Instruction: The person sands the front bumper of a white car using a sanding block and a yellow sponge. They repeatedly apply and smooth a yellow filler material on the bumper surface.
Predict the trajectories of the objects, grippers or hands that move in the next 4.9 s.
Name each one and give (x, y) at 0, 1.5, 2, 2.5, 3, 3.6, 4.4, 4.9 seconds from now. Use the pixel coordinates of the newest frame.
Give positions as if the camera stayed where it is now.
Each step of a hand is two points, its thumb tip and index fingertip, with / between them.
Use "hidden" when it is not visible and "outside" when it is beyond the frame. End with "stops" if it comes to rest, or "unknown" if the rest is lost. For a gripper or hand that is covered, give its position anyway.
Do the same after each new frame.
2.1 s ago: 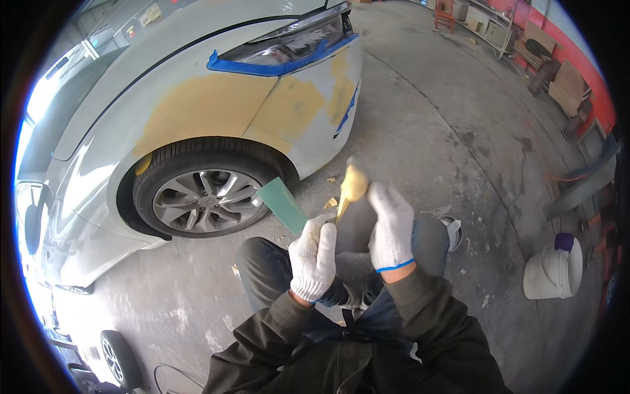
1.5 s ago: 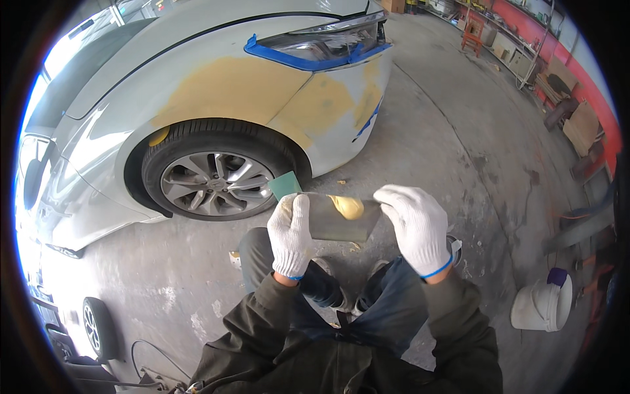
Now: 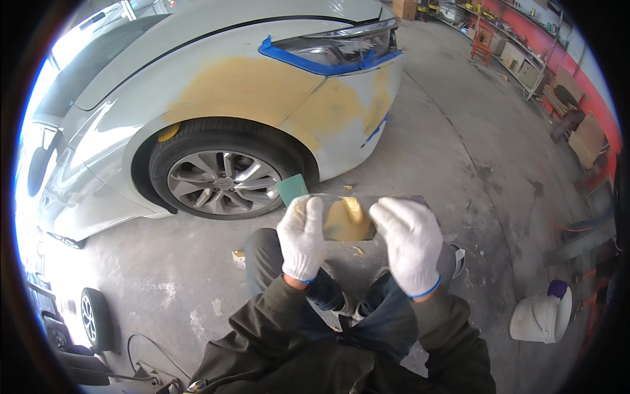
metal putty knife: (346, 219) (332, 216) (351, 240) (339, 211) (351, 232) (347, 207) (343, 215) (337, 206)
wide dark metal spreader: (389, 202) (362, 210) (371, 219) (360, 233) (373, 208) (374, 211) (380, 192) (356, 234)
green plastic spreader: (292, 189) (291, 189) (285, 197) (288, 189) (293, 193) (279, 206) (288, 189) (288, 187)
left hand: (315, 200)/(320, 199) (307, 201)/(315, 196) (324, 211)/(329, 208) (301, 200)/(308, 195) (321, 208)/(327, 209) (330, 195)/(336, 187) (305, 199)/(312, 199) (298, 196)/(308, 195)
right hand: (382, 223)/(376, 208) (357, 239)/(348, 221) (383, 228)/(374, 213) (353, 251)/(343, 236) (381, 217)/(373, 203) (389, 189)/(380, 188) (384, 213)/(378, 200) (340, 259)/(325, 246)

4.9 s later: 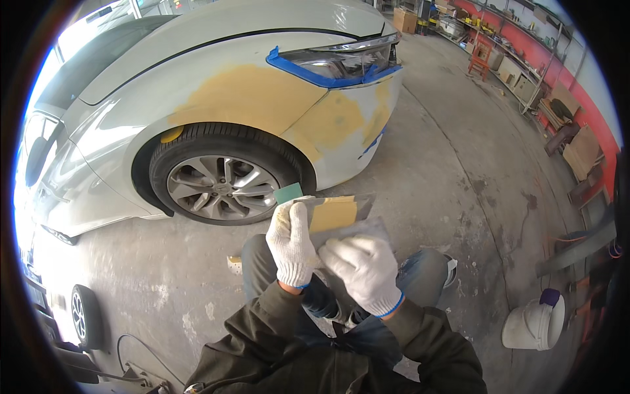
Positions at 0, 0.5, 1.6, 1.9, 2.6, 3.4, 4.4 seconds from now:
metal putty knife: (335, 213) (338, 236) (346, 210) (345, 232) (335, 217) (341, 228) (337, 213)
wide dark metal spreader: (352, 239) (363, 221) (364, 228) (369, 204) (370, 228) (376, 215) (393, 224)
green plastic spreader: (288, 194) (295, 195) (299, 193) (299, 195) (308, 191) (300, 193) (298, 189)
left hand: (297, 203)/(307, 202) (307, 209)/(316, 209) (305, 205)/(314, 200) (313, 210)/(322, 208) (305, 208)/(318, 201) (303, 206)/(310, 205) (303, 200)/(312, 195)
right hand: (337, 263)/(323, 250) (375, 231)/(368, 217) (348, 253)/(338, 236) (382, 218)/(379, 201) (379, 210)/(372, 206) (382, 222)/(380, 210) (381, 245)/(377, 229)

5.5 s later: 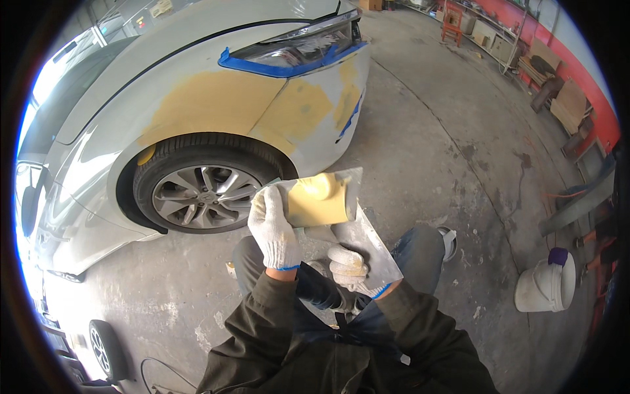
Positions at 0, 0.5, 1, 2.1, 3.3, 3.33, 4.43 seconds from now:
metal putty knife: (319, 200) (316, 201) (334, 214) (319, 217) (316, 214) (311, 214) (340, 229)
wide dark metal spreader: (368, 246) (372, 248) (379, 256) (352, 225) (352, 196) (350, 204) (358, 200)
green plastic spreader: (299, 233) (302, 235) (273, 188) (281, 195) (264, 193) (265, 192) (270, 196)
left hand: (269, 189)/(279, 187) (262, 192)/(279, 189) (285, 196)/(294, 195) (301, 213)/(311, 201) (280, 199)/(288, 197) (279, 198)/(288, 195) (300, 208)/(309, 204)
right hand: (354, 221)/(334, 235) (359, 224)/(347, 251) (355, 221)/(339, 246) (359, 206)/(357, 202) (353, 220)/(344, 209) (347, 229)/(336, 215) (365, 213)/(356, 193)

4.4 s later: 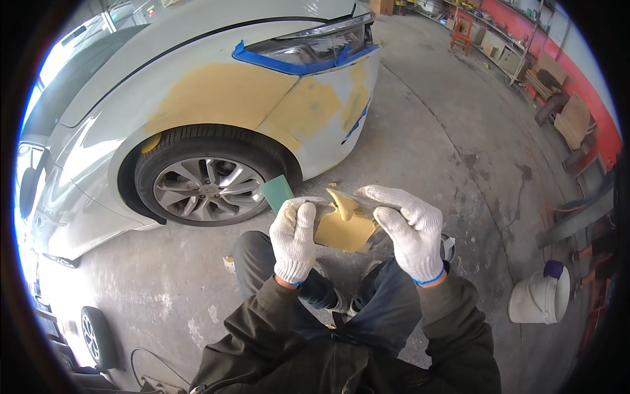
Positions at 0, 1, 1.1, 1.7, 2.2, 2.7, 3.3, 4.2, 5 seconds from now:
metal putty knife: (345, 230) (326, 209) (318, 203) (328, 232) (310, 214) (334, 233) (298, 243) (333, 264) (272, 219)
wide dark metal spreader: (366, 201) (361, 211) (350, 208) (355, 211) (367, 210) (366, 210) (333, 226) (372, 219) (304, 224)
green plastic spreader: (277, 192) (267, 190) (266, 195) (271, 190) (271, 188) (272, 213) (254, 204) (265, 218) (250, 197)
left hand: (306, 206)/(315, 202) (289, 197)/(297, 193) (292, 197)/(300, 193) (286, 201)/(296, 202) (265, 204)/(276, 198) (315, 236)/(316, 227) (244, 216)/(255, 215) (295, 245)/(297, 240) (237, 218)/(247, 214)
right hand: (372, 215)/(364, 195) (340, 246)/(329, 231) (342, 237)/(332, 223) (367, 221)/(356, 207) (379, 190)/(371, 181) (397, 181)/(384, 173) (352, 229)/(345, 217) (393, 219)/(374, 200) (299, 251)/(278, 240)

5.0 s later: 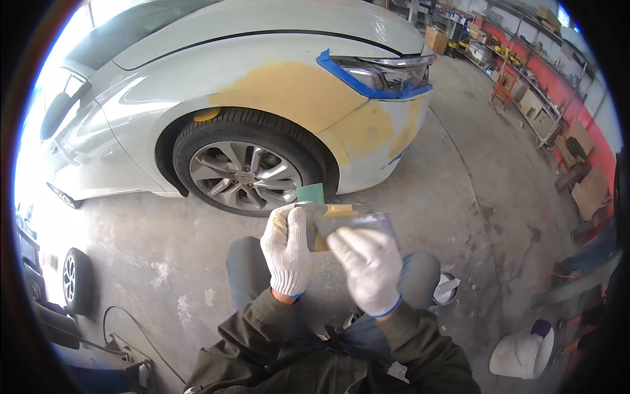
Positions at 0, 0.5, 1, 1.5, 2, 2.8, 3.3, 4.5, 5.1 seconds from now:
metal putty knife: (325, 219) (329, 235) (307, 213) (316, 228) (300, 216) (305, 242) (283, 196) (241, 192) (235, 195)
wide dark metal spreader: (356, 230) (350, 216) (336, 230) (326, 191) (364, 203) (334, 225) (323, 227) (280, 85) (301, 96)
green plastic spreader: (310, 194) (301, 193) (292, 189) (288, 192) (285, 192) (287, 204) (292, 217) (269, 125) (281, 131)
left hand: (293, 210)/(302, 208) (293, 208)/(302, 208) (270, 201)/(276, 198) (279, 205)/(287, 204) (254, 202)/(263, 197) (263, 213)/(270, 212) (242, 189)/(254, 189) (217, 166)/(227, 176) (211, 168)/(221, 178)
right hand: (343, 253)/(332, 238) (360, 225)/(354, 212) (324, 250)/(312, 242) (340, 205)/(335, 184) (374, 183)/(367, 177) (341, 236)/(333, 219) (330, 230)/(328, 221) (276, 100)/(270, 80) (296, 111)/(290, 93)

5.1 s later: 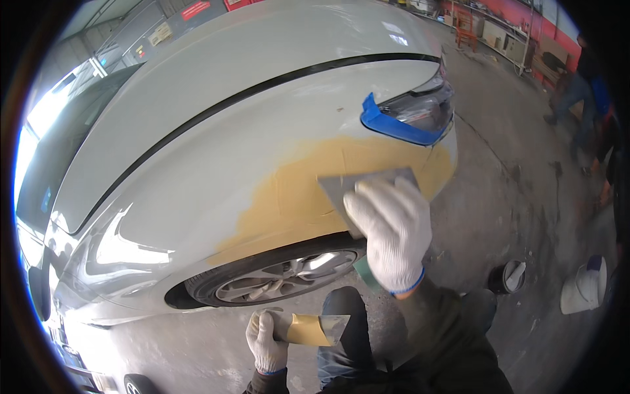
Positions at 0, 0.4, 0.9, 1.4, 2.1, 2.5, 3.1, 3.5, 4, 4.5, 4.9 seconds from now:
metal putty knife: (309, 329) (309, 329) (311, 328) (362, 293) (368, 277) (346, 301) (329, 309) (314, 310) stops
wide dark metal spreader: (364, 195) (378, 205) (400, 181) (404, 250) (403, 269) (423, 184) (400, 186) (397, 202) (416, 169) (413, 174) (399, 207)
green plastic spreader: (366, 273) (377, 262) (401, 264) (407, 273) (417, 268) (424, 265) (407, 263) (414, 261) (422, 259) (417, 258) (433, 265)
left hand: (261, 314)/(277, 312) (263, 312)/(277, 314) (264, 308)/(277, 322) (320, 270)/(327, 270) (363, 278)/(358, 262) (310, 298)/(313, 293) (289, 307)/(292, 302) (274, 307)/(283, 304) (280, 305)/(290, 304) (285, 305)/(288, 301) (281, 306)/(283, 302)
right hand: (364, 220)/(348, 200) (374, 229)/(366, 212) (394, 204)/(395, 184) (412, 264)/(402, 240) (410, 258)/(404, 267) (428, 201)/(430, 182) (395, 209)/(395, 189) (386, 224)/(397, 200) (409, 191)/(410, 171) (405, 195)/(410, 176) (382, 235)/(395, 213)

